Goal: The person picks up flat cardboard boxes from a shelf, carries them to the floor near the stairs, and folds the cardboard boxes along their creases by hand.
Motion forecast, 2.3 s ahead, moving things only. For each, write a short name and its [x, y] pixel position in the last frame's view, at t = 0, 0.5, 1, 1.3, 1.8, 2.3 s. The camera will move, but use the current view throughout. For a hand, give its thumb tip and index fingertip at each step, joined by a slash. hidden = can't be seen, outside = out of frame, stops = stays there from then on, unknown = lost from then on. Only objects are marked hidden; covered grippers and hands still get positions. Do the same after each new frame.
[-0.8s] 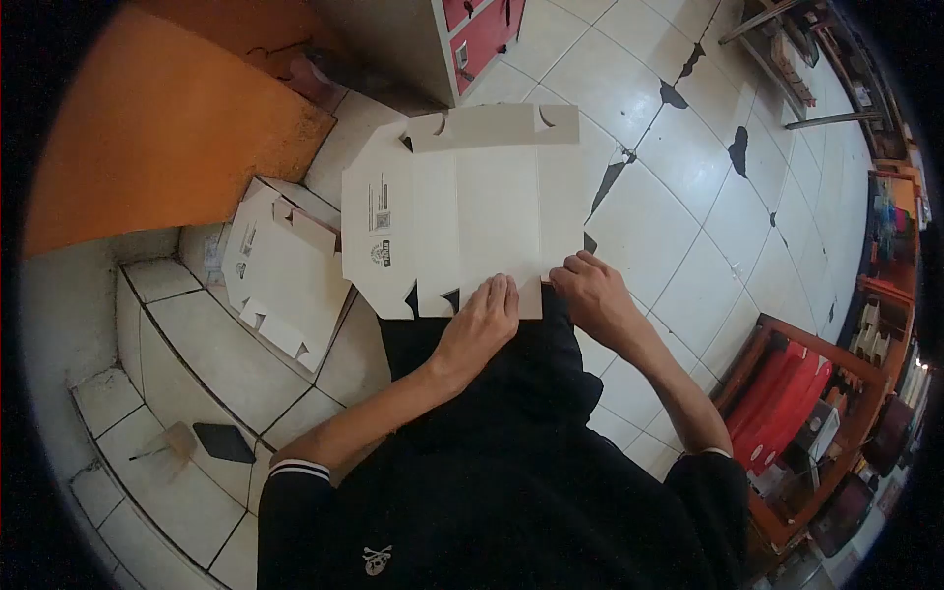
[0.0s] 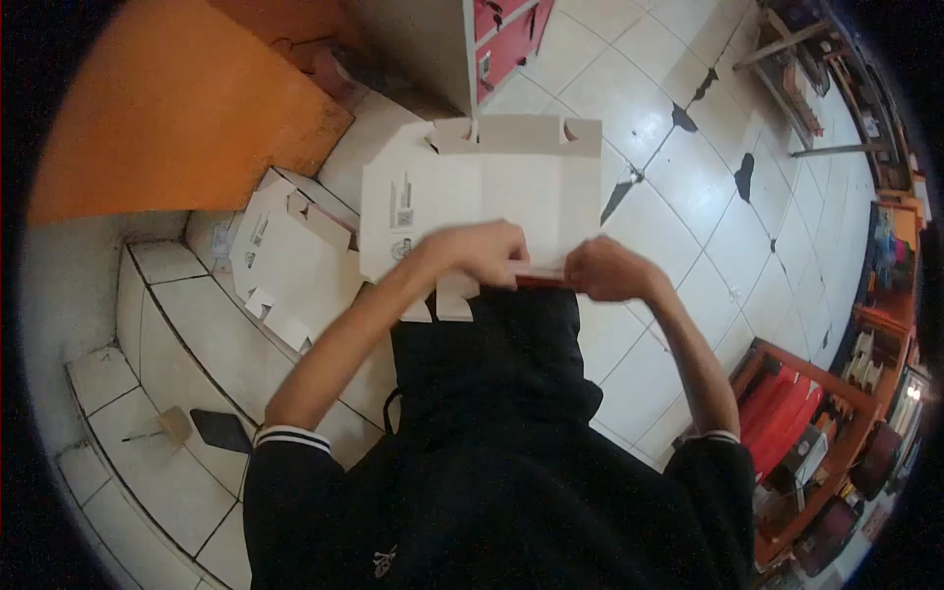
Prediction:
flat white cardboard box: [490, 206] [479, 214] [482, 215] [479, 211] [477, 210] [465, 224]
left hand: [508, 284]/[510, 277] [465, 323]/[467, 280] [460, 288]/[457, 279] stops
right hand: [575, 286]/[574, 280] [534, 295]/[536, 283] [529, 295]/[535, 291] [533, 299]/[534, 293] [526, 293]/[530, 288] [539, 297]/[547, 256]

